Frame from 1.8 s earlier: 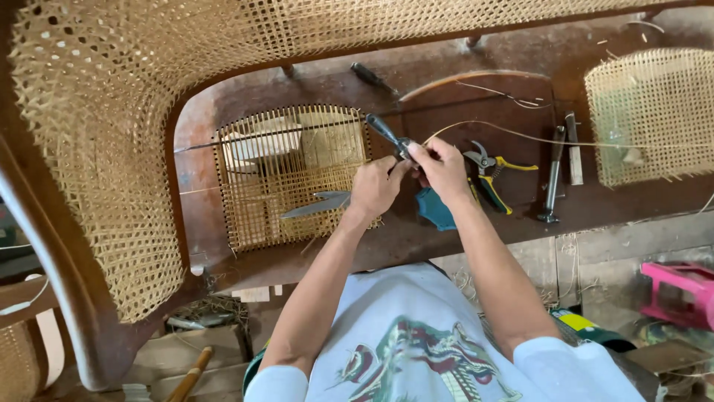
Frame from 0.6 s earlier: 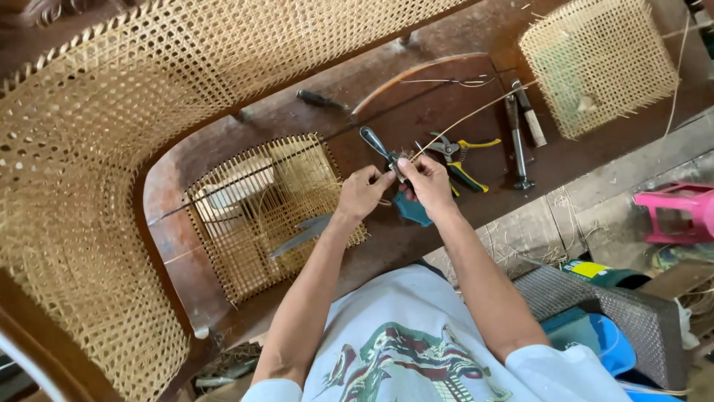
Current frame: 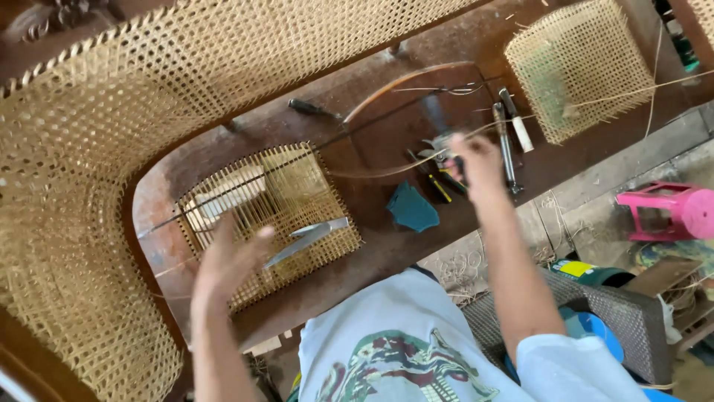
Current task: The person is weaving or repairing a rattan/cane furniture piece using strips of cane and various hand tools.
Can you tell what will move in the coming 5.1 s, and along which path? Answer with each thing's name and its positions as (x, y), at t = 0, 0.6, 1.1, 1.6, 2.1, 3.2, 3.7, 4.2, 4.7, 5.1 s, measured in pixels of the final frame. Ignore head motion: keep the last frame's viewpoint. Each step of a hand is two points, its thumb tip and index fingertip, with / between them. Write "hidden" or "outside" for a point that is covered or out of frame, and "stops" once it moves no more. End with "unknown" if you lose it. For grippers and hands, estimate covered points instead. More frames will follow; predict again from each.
black two-handled spokeshave: (445, 145) (429, 148) (433, 155) (448, 153) (436, 157) (434, 169) (624, 208) (547, 284) (530, 304) (539, 311)
long thin cane strip: (430, 160) (405, 164) (408, 179) (393, 175) (396, 173) (423, 185) (325, 179) (321, 170) (431, 214) (424, 221)
left hand: (279, 228)/(239, 204) (372, 180)/(362, 177) (347, 203)/(319, 167) (345, 192)/(344, 192) (363, 181)/(346, 157) (412, 188)/(398, 171) (308, 198)/(312, 197) (319, 202)/(319, 198) (524, 279)/(543, 269) (526, 301)/(534, 300)
right hand: (454, 138)/(455, 147) (445, 143)/(446, 150) (441, 155)/(441, 162) (460, 148)/(460, 156) (446, 155)/(447, 163) (444, 172)/(444, 183) (624, 204)/(605, 206) (562, 297)/(562, 298) (534, 316)/(568, 274) (544, 326)/(578, 274)

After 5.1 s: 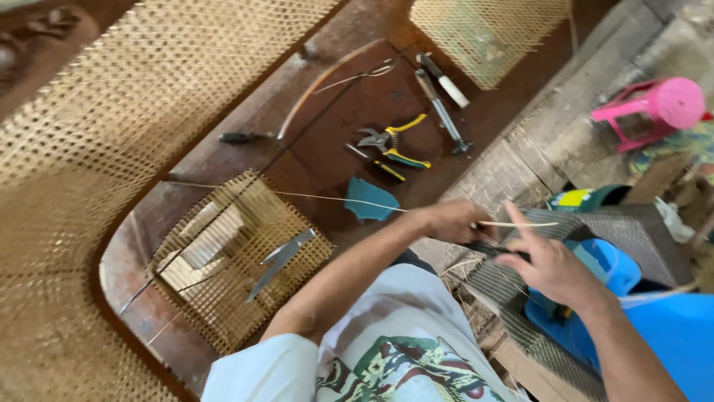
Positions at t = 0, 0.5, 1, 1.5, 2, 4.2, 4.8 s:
black two-handled spokeshave: (491, 249) (584, 280) (435, 119) (376, 105) hidden (404, 119) (404, 119)
long thin cane strip: (368, 204) (351, 204) (315, 236) (152, 288) (267, 294) (253, 139) (285, 224)
left hand: (485, 244)/(493, 240) (475, 259)/(478, 202) (383, 185)/(397, 184) (176, 270)/(194, 240) outside (255, 318)/(257, 312) (242, 313)/(249, 305)
right hand: (501, 261)/(512, 201) (590, 271)/(595, 274) (440, 123)/(444, 113) (372, 115)/(383, 97) (288, 211)/(291, 207) (394, 19)/outside (319, 170)/(320, 164)

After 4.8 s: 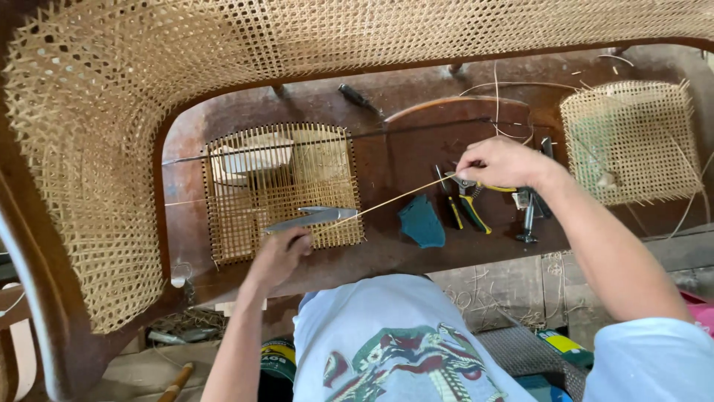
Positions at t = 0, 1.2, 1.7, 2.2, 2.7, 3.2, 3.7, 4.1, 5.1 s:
black two-handled spokeshave: (531, 194) (531, 194) (531, 194) (531, 194) (523, 181) (532, 182) (519, 188) (503, 181) (381, 189)
long thin cane strip: (396, 199) (285, 316) (315, 217) (341, 130) (394, 128) (394, 135) (392, 125) (391, 119) (379, 124)
small metal hammer: (530, 212) (530, 212) (530, 212) (530, 212) (530, 212) (529, 196) (536, 175) (531, 189) (531, 189)
left hand: (310, 242)/(313, 240) (222, 313)/(219, 314) (267, 292)/(265, 295) (279, 248)/(283, 247) (327, 240)/(330, 243) (327, 241)/(330, 244) (337, 230)/(340, 232) (386, 198)/(382, 201) (376, 184)/(379, 186)
right hand: (460, 177)/(460, 172) outside unknown

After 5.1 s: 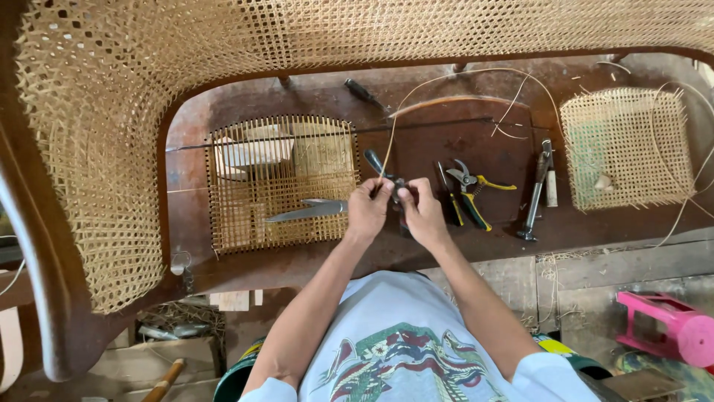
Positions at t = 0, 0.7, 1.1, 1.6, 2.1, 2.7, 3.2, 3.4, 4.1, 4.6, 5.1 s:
black two-handled spokeshave: (396, 188) (392, 180) (367, 181) (361, 186) (411, 152) (403, 167) (403, 167) (383, 172) (422, 154) (410, 165) (386, 155)
long thin cane strip: (395, 123) (400, 135) (402, 142) (395, 151) (389, 183) (376, 193) (386, 197) (415, 150) (395, 189) (385, 194) (377, 186)
left hand: (390, 182)/(391, 184) (369, 197)/(373, 196) (369, 206)/(373, 208) (356, 209)/(352, 217) (273, 293)/(260, 279) (332, 228)/(328, 234) (333, 218)/(312, 194) (373, 191)/(368, 200) (289, 266)/(261, 252) (349, 224)/(343, 227) (315, 220)/(300, 205)
right hand: (402, 190)/(406, 191) (405, 175)/(404, 186) (379, 184)/(387, 184) (372, 181)/(375, 193) (421, 149)/(424, 162) (415, 164)/(417, 175) (413, 164)/(415, 176) (392, 170)/(396, 184) (430, 155)/(433, 167) (417, 167)/(419, 176) (399, 153)/(401, 164)

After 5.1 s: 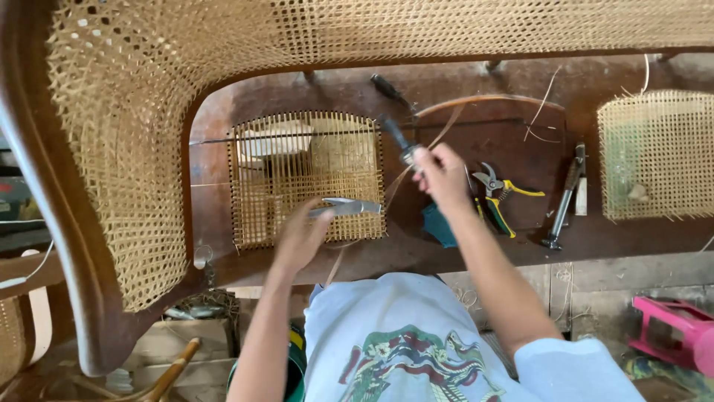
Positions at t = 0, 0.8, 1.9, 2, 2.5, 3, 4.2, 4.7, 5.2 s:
black two-handled spokeshave: (411, 155) (450, 158) (542, 168) stops
long thin cane strip: (396, 184) (414, 186) (335, 209) (334, 212) (351, 123) (328, 160) (306, 241) (349, 256) (401, 260)
teal cloth piece: (438, 226) (438, 226) (438, 226) (438, 226) (438, 226) (438, 226) (438, 226) (412, 203) (332, 170)
left hand: (331, 215)/(316, 198) (364, 218)/(362, 219) (335, 228)/(341, 225) (332, 232)/(338, 230) (210, 369)/(208, 373) (299, 203)/(286, 183) (232, 179)/(221, 161) (319, 193)/(319, 190) (333, 158)/(337, 147)
right hand: (422, 151)/(423, 163) (456, 157)/(455, 168) (362, 187)/(353, 179) (343, 182)/(333, 176) (341, 148)/(340, 157) (327, 189)/(326, 196) (399, 196)/(406, 180) (426, 195)/(438, 166) (385, 170)/(379, 143)

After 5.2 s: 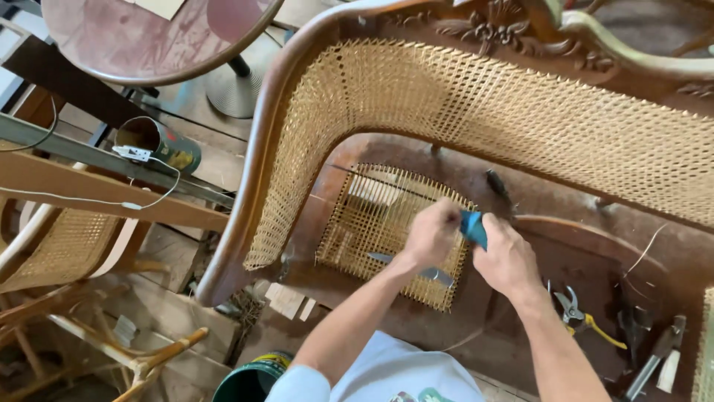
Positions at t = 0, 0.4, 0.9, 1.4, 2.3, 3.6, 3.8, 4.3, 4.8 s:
long thin cane strip: (469, 335) (506, 262) (482, 270) (505, 301) (417, 307) (527, 246) (471, 282) (408, 273) (400, 273)
teal cloth piece: (474, 228) (603, 275) (526, 264) (630, 286) (544, 284) (638, 250) (508, 275) (504, 276) (543, 290)
left hand: (443, 218)/(452, 211) (330, 193)/(331, 184) (456, 285)/(446, 286) unknown
right hand: (483, 248)/(488, 223) (597, 290)/(611, 270) (525, 275)/(525, 254) (630, 305)/(641, 285) (549, 299)/(541, 270) (635, 260)/(641, 236) (505, 280)/(501, 268) (504, 295)/(508, 266) (421, 282)/(441, 231)

